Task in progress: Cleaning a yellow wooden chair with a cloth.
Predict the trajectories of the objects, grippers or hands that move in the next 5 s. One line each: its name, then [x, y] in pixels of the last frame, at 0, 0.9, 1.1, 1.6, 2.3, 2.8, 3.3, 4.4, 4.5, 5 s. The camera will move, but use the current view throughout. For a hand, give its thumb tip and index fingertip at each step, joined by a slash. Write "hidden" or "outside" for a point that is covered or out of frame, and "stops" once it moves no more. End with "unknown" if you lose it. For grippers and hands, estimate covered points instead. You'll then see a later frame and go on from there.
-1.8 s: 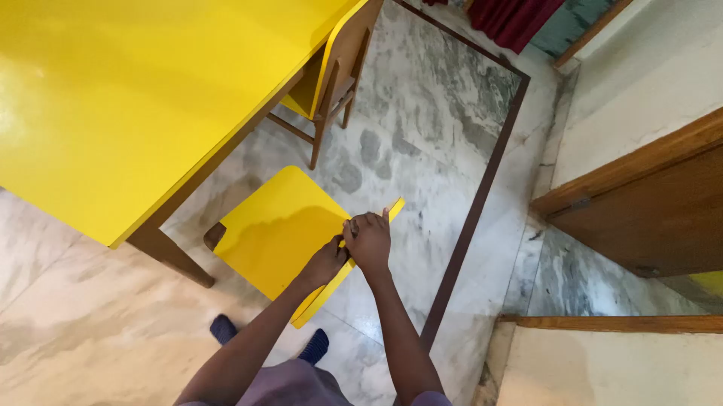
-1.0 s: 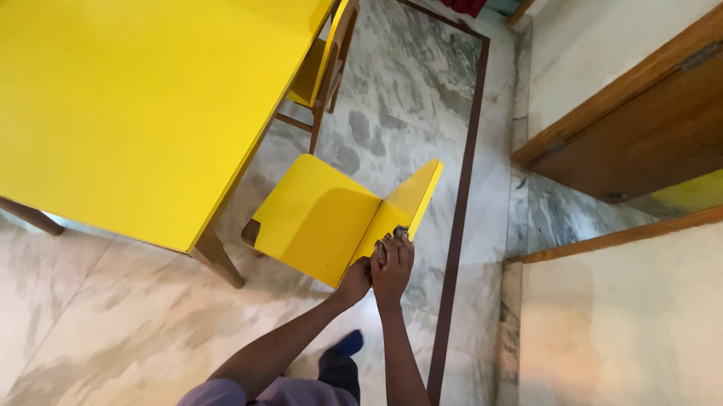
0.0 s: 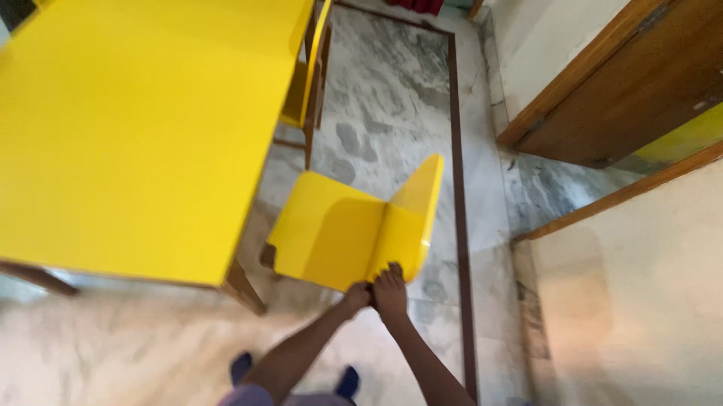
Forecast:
small dark grey cloth: [391, 272] [392, 231] [384, 239] [381, 264] [319, 248] [299, 245] [268, 235] [340, 232] [332, 224] [298, 181]
left hand: [378, 289]/[380, 290] [357, 243]/[375, 244] [353, 247]/[369, 254] [363, 269]/[363, 251] [295, 240]/[287, 227] [296, 247]/[300, 235] [270, 241]/[264, 234] [343, 240]/[346, 236] [332, 236]/[336, 223] [304, 190]/[303, 189]
right hand: [379, 288]/[382, 280] [372, 251]/[386, 235] [372, 253]/[385, 238] [365, 253]/[374, 243] [310, 255]/[313, 245] [302, 248]/[304, 241] [328, 257]/[331, 254] stops

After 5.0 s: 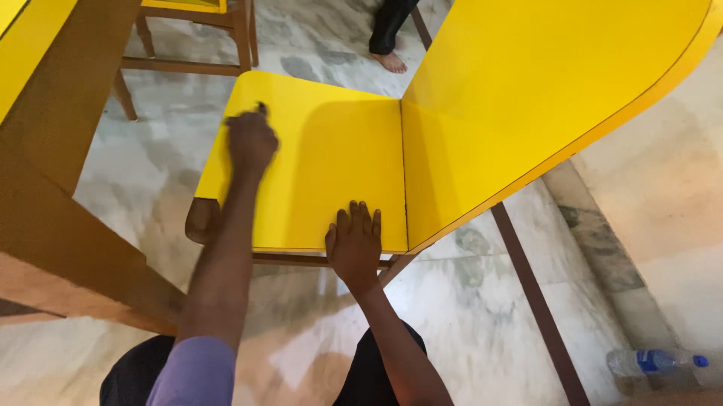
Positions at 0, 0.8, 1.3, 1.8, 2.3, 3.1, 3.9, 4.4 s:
small dark grey cloth: [253, 115] [387, 160] [385, 196] [317, 163] [394, 158] [235, 154] [213, 183] [241, 236]
left hand: [267, 131]/[264, 130] [335, 167]/[329, 172] [328, 163]/[327, 163] [299, 148]/[302, 142] [268, 153]/[256, 145] [189, 151]/[212, 146] [194, 201]/[204, 203] [257, 259]/[254, 246]
right hand: [335, 225]/[345, 210] [382, 175]/[387, 153] [374, 210]/[390, 183] [309, 192]/[302, 165] [384, 167]/[390, 143] [225, 182]/[219, 164] [214, 222]/[200, 205] [265, 274]/[257, 259]

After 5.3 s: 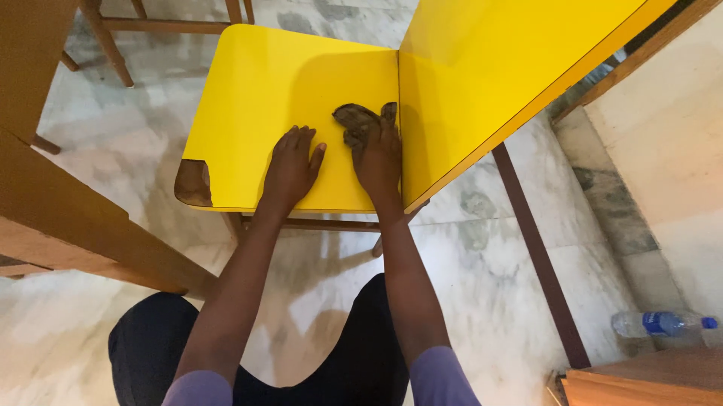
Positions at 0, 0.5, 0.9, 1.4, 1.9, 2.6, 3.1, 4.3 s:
small dark grey cloth: [361, 122] [363, 146] [320, 103] [381, 122] [380, 159] outside outside outside
left hand: [321, 145]/[311, 129] [371, 181]/[380, 150] [347, 119]/[339, 96] [389, 138]/[390, 133] [382, 192]/[387, 182] outside outside outside
right hand: [355, 141]/[372, 120] [365, 179]/[387, 156] [375, 175]/[387, 159] [380, 183]/[391, 164] [380, 190]/[380, 172] outside outside outside

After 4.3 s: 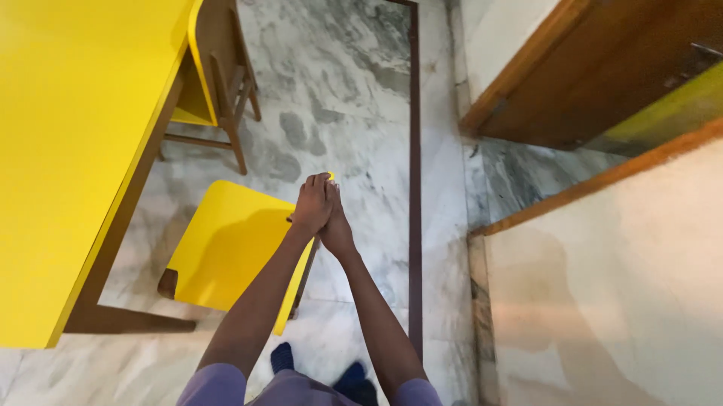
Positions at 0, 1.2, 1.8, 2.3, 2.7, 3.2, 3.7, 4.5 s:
small dark grey cloth: [293, 218] [294, 149] [303, 143] [299, 134] [270, 154] [280, 171] [254, 172] [225, 197]
left hand: [332, 185]/[329, 177] [264, 140]/[268, 137] [296, 125]/[292, 139] [294, 118]/[289, 131] [269, 133]/[254, 139] [268, 141]/[266, 152] [249, 148]/[247, 159] [240, 149]/[233, 157]
right hand: [314, 215]/[332, 183] [302, 145]/[285, 131] [295, 132]/[289, 138] [291, 131]/[283, 139] [254, 155]/[254, 166] [265, 175]/[266, 182] [246, 181]/[248, 193] [235, 183]/[237, 197]

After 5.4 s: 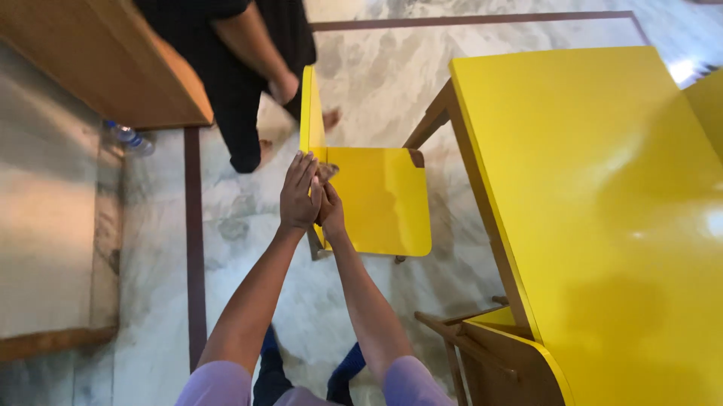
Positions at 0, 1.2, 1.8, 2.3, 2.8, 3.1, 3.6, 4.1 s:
small dark grey cloth: [325, 174] [333, 220] [321, 181] [315, 145] [319, 165] [314, 204] [324, 226] [401, 217]
left hand: [315, 178]/[315, 159] [316, 189]/[317, 169] [311, 188]/[312, 171] [301, 178]/[305, 161] [285, 180]/[286, 164] [282, 215]/[244, 200] [291, 232]/[269, 231] [348, 238]/[340, 222]
right hand: [320, 185]/[314, 175] [329, 222]/[326, 216] [316, 194]/[313, 184] [310, 158]/[310, 143] [315, 171]/[317, 160] [307, 216]/[304, 198] [318, 249]/[318, 241] [388, 227]/[392, 221]

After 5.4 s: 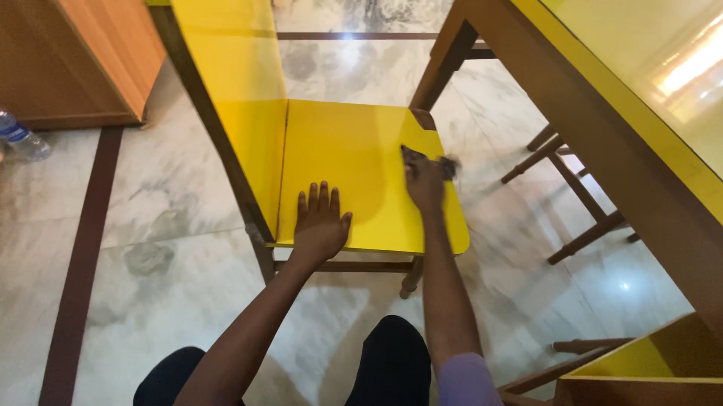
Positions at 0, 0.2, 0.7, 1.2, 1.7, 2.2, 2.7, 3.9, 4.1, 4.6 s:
small dark grey cloth: [428, 165] [343, 166] [328, 195] [307, 165] [316, 120] [347, 121] [369, 179] [394, 135] [431, 133] [355, 137]
left hand: [348, 215]/[334, 188] [346, 210]/[324, 184] [352, 210]/[347, 198] [326, 171]/[311, 158] [339, 124]/[326, 117] [366, 126]/[360, 123] [356, 156]/[356, 150] [351, 185]/[337, 161] [352, 186]/[339, 163] [345, 185]/[339, 163]
right hand: [406, 167]/[411, 162] [343, 169]/[344, 165] [387, 177]/[377, 177] [381, 189]/[377, 191] [386, 192]/[387, 190] [400, 187]/[394, 190] [368, 188]/[384, 171] [386, 147]/[377, 136] [419, 142]/[422, 135] [355, 156]/[348, 145]

